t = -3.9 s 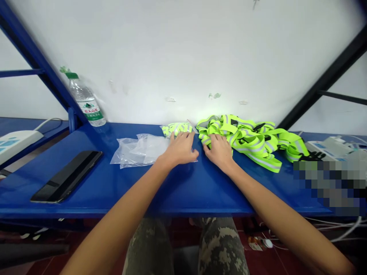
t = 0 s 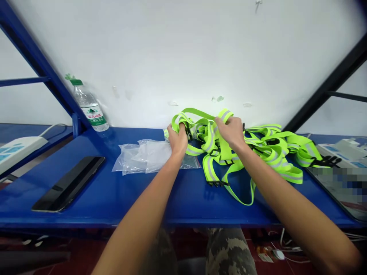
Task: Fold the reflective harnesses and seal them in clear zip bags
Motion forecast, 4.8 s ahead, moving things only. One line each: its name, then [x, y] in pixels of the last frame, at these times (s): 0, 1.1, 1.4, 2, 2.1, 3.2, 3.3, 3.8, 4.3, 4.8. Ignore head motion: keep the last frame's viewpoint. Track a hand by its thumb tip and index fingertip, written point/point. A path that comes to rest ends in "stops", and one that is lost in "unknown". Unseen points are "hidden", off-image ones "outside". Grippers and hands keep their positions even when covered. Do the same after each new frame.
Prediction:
neon yellow reflective harness with black buckle: [213, 145] [217, 151] [217, 152] [223, 147] [225, 147] [214, 153] [214, 152] [217, 148] [225, 115] [212, 144]
left hand: [182, 124]/[175, 123] [198, 132]/[191, 123] [192, 127]/[187, 120] [207, 143]/[201, 134] [203, 127]/[202, 133] [196, 124]/[193, 122] [197, 124]/[195, 125] [209, 147]/[208, 133] [169, 117]/[165, 117] [203, 121]/[198, 126]

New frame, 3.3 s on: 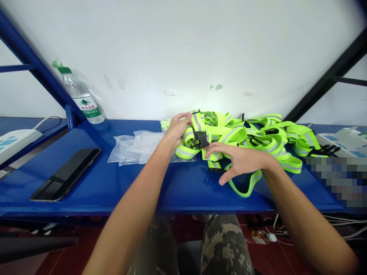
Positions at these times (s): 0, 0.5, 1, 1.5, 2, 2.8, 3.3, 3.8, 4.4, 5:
neon yellow reflective harness with black buckle: [211, 142] [214, 137] [222, 103] [209, 134] [207, 139] [210, 138] [210, 139] [209, 139] [209, 140] [220, 129]
left hand: [194, 114]/[192, 115] [206, 137]/[205, 123] [164, 106]/[160, 107] [199, 110]/[194, 115] [213, 122]/[206, 132] [210, 131]/[204, 130] [210, 119]/[205, 133] [202, 126]/[192, 134] [208, 124]/[187, 131] [178, 117]/[167, 109]
right hand: [220, 181]/[208, 160] [220, 125]/[222, 124] [233, 82]/[235, 75] [218, 118]/[220, 109] [208, 135]/[211, 131] [212, 133]/[208, 128] [215, 130]/[213, 129] [213, 132]/[211, 132] [213, 137]/[212, 130] [248, 109]/[261, 107]

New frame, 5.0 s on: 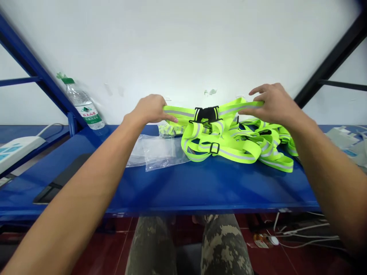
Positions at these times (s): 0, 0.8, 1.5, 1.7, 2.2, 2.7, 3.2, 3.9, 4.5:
neon yellow reflective harness with black buckle: [213, 131] [211, 131] [211, 145] [209, 143] [219, 124] [200, 62] [194, 135] [198, 140] [195, 141]
left hand: [174, 121]/[163, 115] [162, 105]/[152, 108] [185, 144]/[185, 133] [183, 130]/[185, 127] [182, 102]/[171, 100] [177, 76]/[173, 68] [181, 157]/[180, 150] [177, 158]/[171, 153] [173, 168]/[170, 150]
right hand: [239, 112]/[252, 110] [246, 109]/[259, 103] [222, 142]/[215, 133] [221, 141]/[214, 130] [229, 104]/[238, 105] unknown

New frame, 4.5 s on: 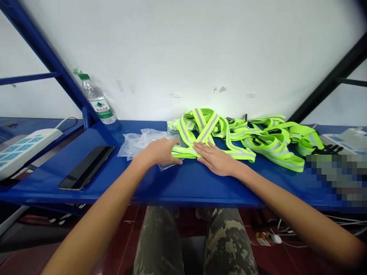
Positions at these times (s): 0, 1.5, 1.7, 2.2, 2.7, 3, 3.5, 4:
left hand: [182, 162]/[179, 145] [213, 159]/[206, 151] [214, 157]/[207, 153] [213, 159]/[209, 157] [213, 159]/[210, 156] [216, 159]/[211, 154] [211, 152]/[209, 147] [213, 157]/[205, 139]
right hand: [197, 160]/[190, 148] [214, 157]/[208, 154] [216, 158]/[209, 156] [249, 158]/[245, 148] [254, 153]/[245, 143] [227, 149]/[215, 142] [218, 154]/[211, 145] [218, 144]/[212, 140]

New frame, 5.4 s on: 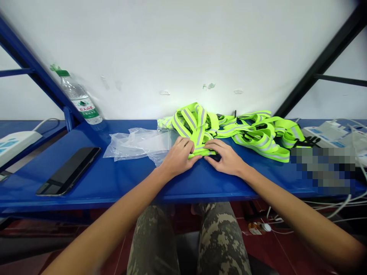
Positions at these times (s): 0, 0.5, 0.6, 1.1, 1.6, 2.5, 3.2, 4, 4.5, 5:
neon yellow reflective harness with black buckle: [195, 131] [196, 131] [196, 131] [195, 131] [197, 136] [196, 134] [198, 137] [196, 139] stops
left hand: [201, 157]/[193, 154] [197, 157]/[192, 155] [196, 155]/[193, 154] [203, 156]/[199, 142] [200, 145]/[196, 148] [200, 147]/[195, 142] [194, 135]/[190, 136] [189, 137]/[186, 134] [195, 140]/[188, 142] [197, 155]/[191, 144]
right hand: [205, 157]/[203, 150] [206, 158]/[204, 148] [206, 158]/[203, 147] [208, 153]/[202, 144] [205, 147]/[201, 150] [201, 154]/[200, 154] [200, 144]/[197, 140] [198, 148]/[195, 144] [196, 157]/[195, 146] [199, 148]/[197, 143]

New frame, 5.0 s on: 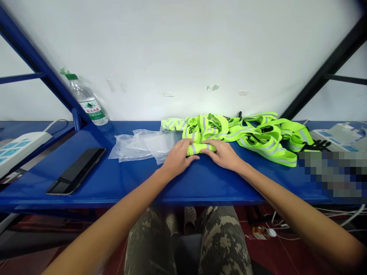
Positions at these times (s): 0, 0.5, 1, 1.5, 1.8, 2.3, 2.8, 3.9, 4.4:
neon yellow reflective harness with black buckle: [199, 143] [200, 141] [199, 143] [197, 143] [198, 147] [197, 146] [195, 141] [194, 137] [194, 136]
left hand: [201, 157]/[195, 146] [198, 147]/[194, 140] [196, 140]/[191, 136] [191, 136]/[188, 135] [194, 141]/[190, 137] [193, 142]/[190, 140] [197, 143]/[189, 138] [189, 128]/[187, 128] [188, 122]/[188, 126]
right hand: [202, 150]/[200, 144] [206, 148]/[202, 140] [206, 141]/[202, 135] [211, 136]/[205, 134] [212, 144]/[208, 139] [200, 160]/[200, 143] [200, 141]/[200, 137] [193, 147]/[190, 131] [199, 138]/[190, 130]

